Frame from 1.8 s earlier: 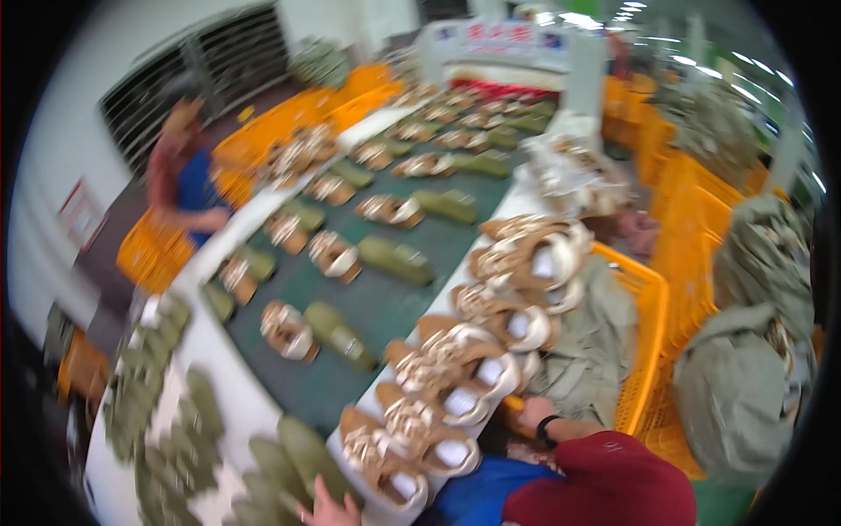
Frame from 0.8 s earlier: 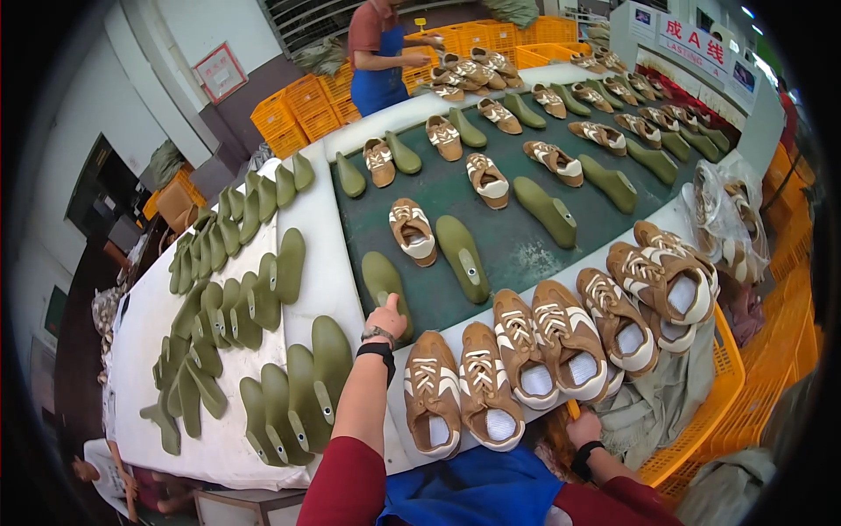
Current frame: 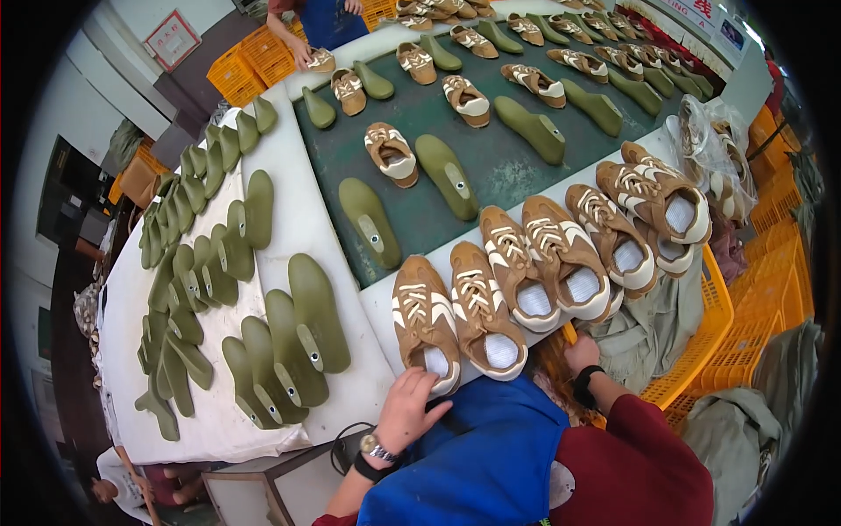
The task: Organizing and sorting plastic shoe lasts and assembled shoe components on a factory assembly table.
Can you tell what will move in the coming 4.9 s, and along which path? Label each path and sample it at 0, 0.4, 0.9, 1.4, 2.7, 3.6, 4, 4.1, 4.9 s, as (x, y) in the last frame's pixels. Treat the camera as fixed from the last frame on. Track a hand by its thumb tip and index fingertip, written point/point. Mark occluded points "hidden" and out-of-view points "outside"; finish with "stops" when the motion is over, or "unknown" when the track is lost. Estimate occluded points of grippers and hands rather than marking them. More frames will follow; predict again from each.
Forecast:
brown and white sneaker upper: (424, 322) (424, 322) (424, 322) (424, 322) (428, 315) (339, 175) (341, 167) stops
left hand: (446, 398)/(438, 379) (447, 389)/(439, 376) (444, 389)/(438, 371) (459, 385)/(451, 369) (464, 385)/(456, 373) (352, 205)/(339, 195) (351, 214)/(342, 197) (351, 251)/(343, 225) (262, 384)/(242, 373)
right hand: (568, 343)/(576, 338) (561, 345)/(569, 342) (563, 348)/(569, 345) (566, 346)/(574, 348) (573, 343)/(582, 344) (568, 355)/(570, 349) (570, 349)/(576, 343) (572, 344)/(579, 338) (510, 426)/(493, 398)

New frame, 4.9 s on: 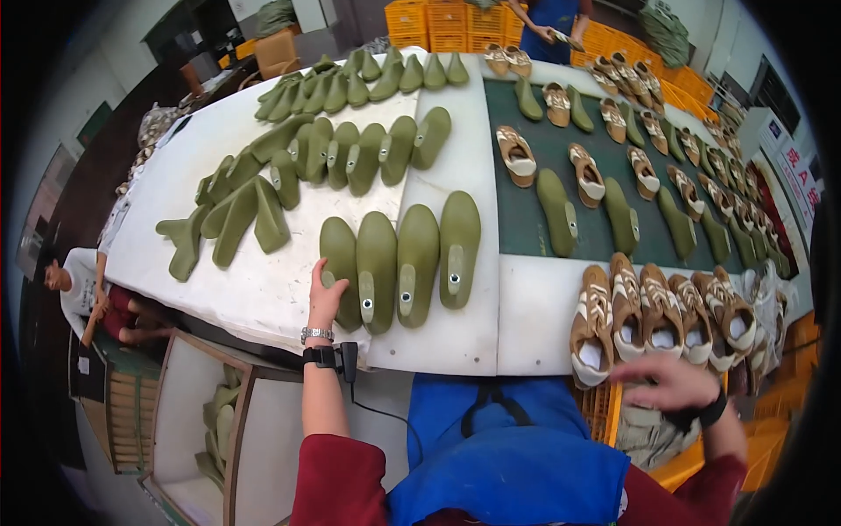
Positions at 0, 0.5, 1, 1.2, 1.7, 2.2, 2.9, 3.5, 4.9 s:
green plastic shoe last: (459, 247) (459, 247) (456, 240) (456, 235) (454, 237) (457, 226) (476, 241) (485, 237) (494, 257)
green plastic shoe last: (417, 263) (417, 263) (414, 268) (416, 266) (410, 269) (416, 255) (431, 255) (457, 244) (457, 244)
green plastic shoe last: (376, 270) (376, 270) (376, 271) (377, 269) (374, 272) (377, 265) (392, 259) (422, 250) (422, 250)
green plastic shoe last: (339, 267) (344, 258) (339, 258) (340, 254) (340, 259) (341, 261) (359, 257) (363, 267) (401, 263)
left hand: (345, 281)/(326, 259) (348, 270)/(329, 252) (347, 271)/(328, 256) (352, 266)/(333, 252) (355, 274)/(336, 259) (347, 288)/(329, 270) (377, 304)/(359, 260) (363, 279)/(359, 250) (327, 174)/(312, 158)
right hand: (624, 397)/(615, 373) (407, 194)/(420, 168) (404, 263)/(417, 246) (414, 257)/(423, 243) (420, 258)/(424, 249) (426, 260)/(428, 250) (464, 258)/(474, 238) (464, 259)/(464, 240) (469, 113)/(473, 111)

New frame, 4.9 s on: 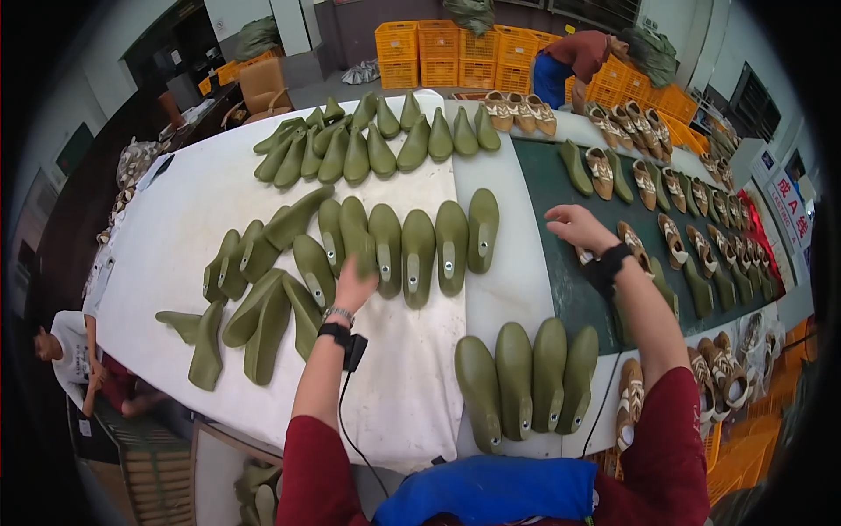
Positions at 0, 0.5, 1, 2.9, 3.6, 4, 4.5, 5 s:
green plastic shoe last: (482, 230) (489, 231) (530, 240) (536, 241) (529, 244) stops
green plastic shoe last: (451, 246) (451, 246) (500, 242) stops
green plastic shoe last: (418, 256) (418, 256) (475, 257) stops
green plastic shoe last: (385, 247) (393, 246) (450, 249) stops
green plastic shoe last: (356, 234) (363, 228) (420, 237) (424, 249) stops
green plastic shoe last: (305, 316) (305, 316) (305, 316) (319, 318) (424, 387) (436, 384) stops
green plastic shoe last: (267, 337) (267, 337) (267, 337) (267, 337) (267, 337) (278, 319) (320, 318) (392, 389)
left hand: (377, 278)/(352, 253) (382, 243)/(355, 229) (438, 255)/(411, 243) (336, 325)/(302, 310) (416, 399)/(397, 372) (285, 361)/(262, 338) (326, 348)/(307, 327) (393, 436)/(378, 428)
right hand: (550, 231)/(549, 222) (488, 244)/(484, 226) (528, 253)/(525, 240) (534, 251)/(535, 241) (539, 314)/(535, 294) (519, 416)/(515, 389) (514, 406)/(514, 380) (513, 406)/(515, 377)

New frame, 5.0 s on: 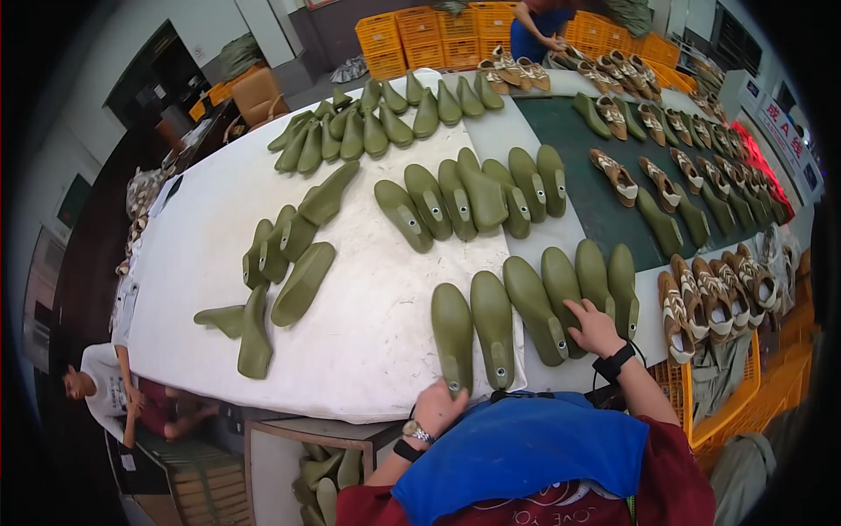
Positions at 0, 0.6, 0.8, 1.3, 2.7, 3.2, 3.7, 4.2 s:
green plastic shoe last: (304, 283) (310, 278) (319, 280) (359, 339) (417, 329) stops
green plastic shoe last: (297, 234) (297, 234) (297, 234) (297, 234) (297, 234) (297, 234) (308, 226) (365, 225)
green plastic shoe last: (277, 243) (277, 243) (277, 243) (277, 243) (277, 243) (284, 234) (282, 244) (332, 237)
green plastic shoe last: (258, 252) (258, 252) (258, 252) (258, 252) (258, 252) (259, 249) (261, 242) (307, 231)
left hand: (462, 385)/(443, 382) (309, 303)/(288, 296) (331, 299)/(313, 300) (333, 352)/(330, 326) (327, 213)/(306, 215) (280, 237)/(258, 239) (282, 259)/(268, 260) (323, 257)/(311, 258)

